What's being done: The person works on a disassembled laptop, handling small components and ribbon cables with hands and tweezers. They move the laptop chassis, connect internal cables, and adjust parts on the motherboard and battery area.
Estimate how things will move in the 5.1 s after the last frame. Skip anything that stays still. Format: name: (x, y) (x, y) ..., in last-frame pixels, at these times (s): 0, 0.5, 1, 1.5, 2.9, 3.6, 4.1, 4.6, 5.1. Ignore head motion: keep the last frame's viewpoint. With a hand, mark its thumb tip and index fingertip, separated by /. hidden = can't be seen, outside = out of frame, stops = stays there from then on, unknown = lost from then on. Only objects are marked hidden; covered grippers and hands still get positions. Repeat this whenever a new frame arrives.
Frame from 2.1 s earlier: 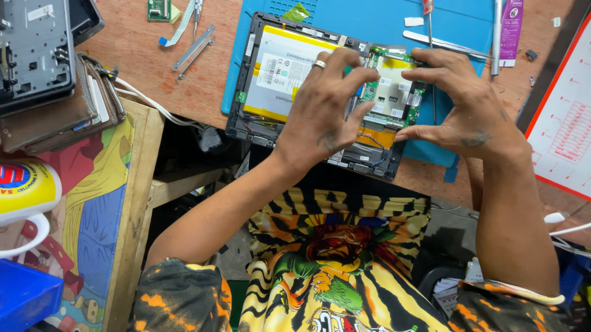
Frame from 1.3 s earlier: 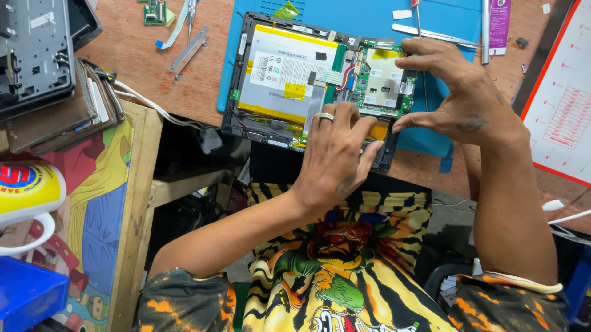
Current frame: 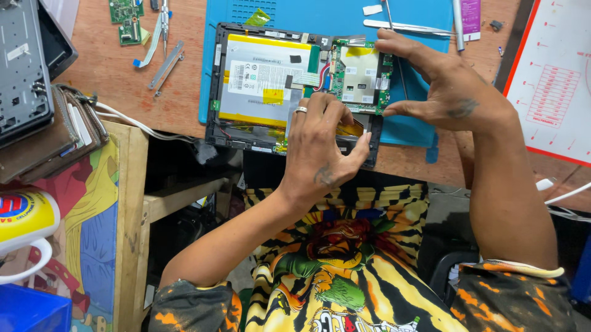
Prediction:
left hand: (365, 136)/(345, 124) (361, 139)/(347, 124) (357, 144)/(348, 124) (358, 146)/(347, 123) (334, 120)/(329, 107) (333, 124)/(340, 109) (331, 133)/(340, 110) (327, 134)/(341, 106) (325, 135)/(342, 105)
right hand: (386, 118)/(379, 45) (389, 124)/(385, 51) (387, 118)/(389, 48) (387, 118)/(388, 48) (390, 121)/(390, 54) (387, 109)/(392, 47) stops

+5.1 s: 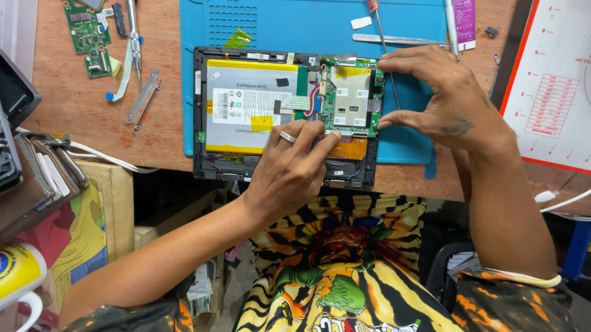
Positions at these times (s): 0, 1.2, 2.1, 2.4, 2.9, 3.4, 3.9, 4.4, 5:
metal tweezers: (397, 41) (397, 41) (397, 41) (397, 41) (390, 45) (407, 49) (478, 24) (439, 41) (438, 38)
right hand: (382, 129)/(384, 66) (375, 108)/(384, 62) (374, 110)/(382, 69) (370, 114)/(385, 62) (404, 65)/(406, 48) (423, 60)/(423, 45) (431, 35)/(439, 39) (405, 49)/(414, 42) (407, 45)/(413, 42)

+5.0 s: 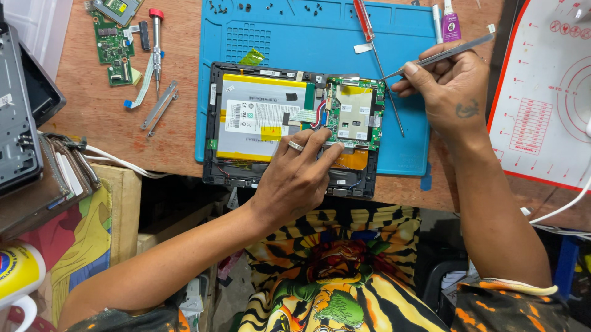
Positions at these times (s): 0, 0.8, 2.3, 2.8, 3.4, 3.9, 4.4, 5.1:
metal tweezers: (440, 57) (433, 58) (426, 61) (426, 63) (430, 59) (419, 99) (415, 104) (413, 101)
right hand: (411, 63)/(417, 60) (407, 64)/(414, 58) (407, 63)/(405, 64) (404, 66)/(408, 65) (412, 65)/(414, 64) (413, 98)/(401, 103) (407, 105)/(391, 103) (401, 105)/(390, 94)

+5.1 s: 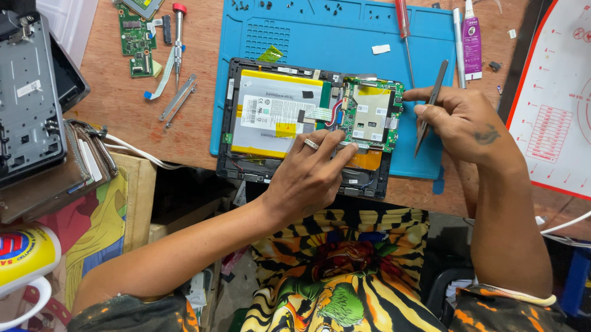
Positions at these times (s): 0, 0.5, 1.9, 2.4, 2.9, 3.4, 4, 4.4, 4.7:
metal tweezers: (431, 105) (426, 112) (425, 109) (426, 111) (427, 110) (425, 116) (426, 113) stops
left hand: (333, 169)/(350, 145) (334, 168)/(349, 144) (315, 121)/(317, 108) (325, 122)/(324, 108) (321, 118)/(321, 110) (313, 126)/(332, 115) (317, 149)/(333, 137) (334, 148)/(328, 137) (344, 149)/(329, 136)
right hand: (419, 108)/(407, 98) (414, 118)/(405, 99) stops

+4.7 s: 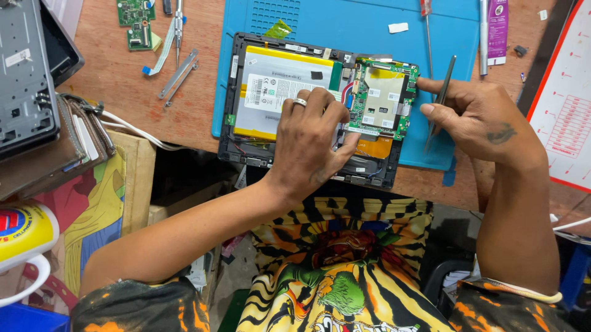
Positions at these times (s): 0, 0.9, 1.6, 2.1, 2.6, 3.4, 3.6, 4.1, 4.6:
left hand: (355, 136)/(340, 121) (354, 134)/(341, 124) (355, 134)/(342, 135) (344, 133)/(357, 130) (352, 151)/(348, 144) (358, 185)/(366, 146) (363, 199)/(372, 153) (369, 198)/(372, 146) (372, 182)/(383, 134)

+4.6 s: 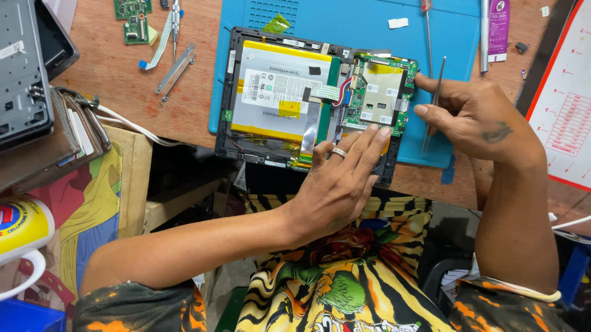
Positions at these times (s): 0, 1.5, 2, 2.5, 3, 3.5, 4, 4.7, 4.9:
metal tweezers: (434, 101) (433, 120) (433, 122) (448, 106) (442, 95) (441, 101) (495, 52) (491, 41) (493, 40)
left hand: (371, 179)/(382, 130) (373, 179)/(381, 129) (377, 177)/(390, 130) (404, 145)/(406, 102) stops
right hand: (420, 109)/(418, 81) (421, 133)/(414, 91) (423, 133)/(413, 94) (436, 117)/(428, 83) (431, 103)/(426, 67) (427, 107)/(422, 65) (467, 56)/(463, 51) (472, 41)/(471, 50) (470, 39)/(469, 47)

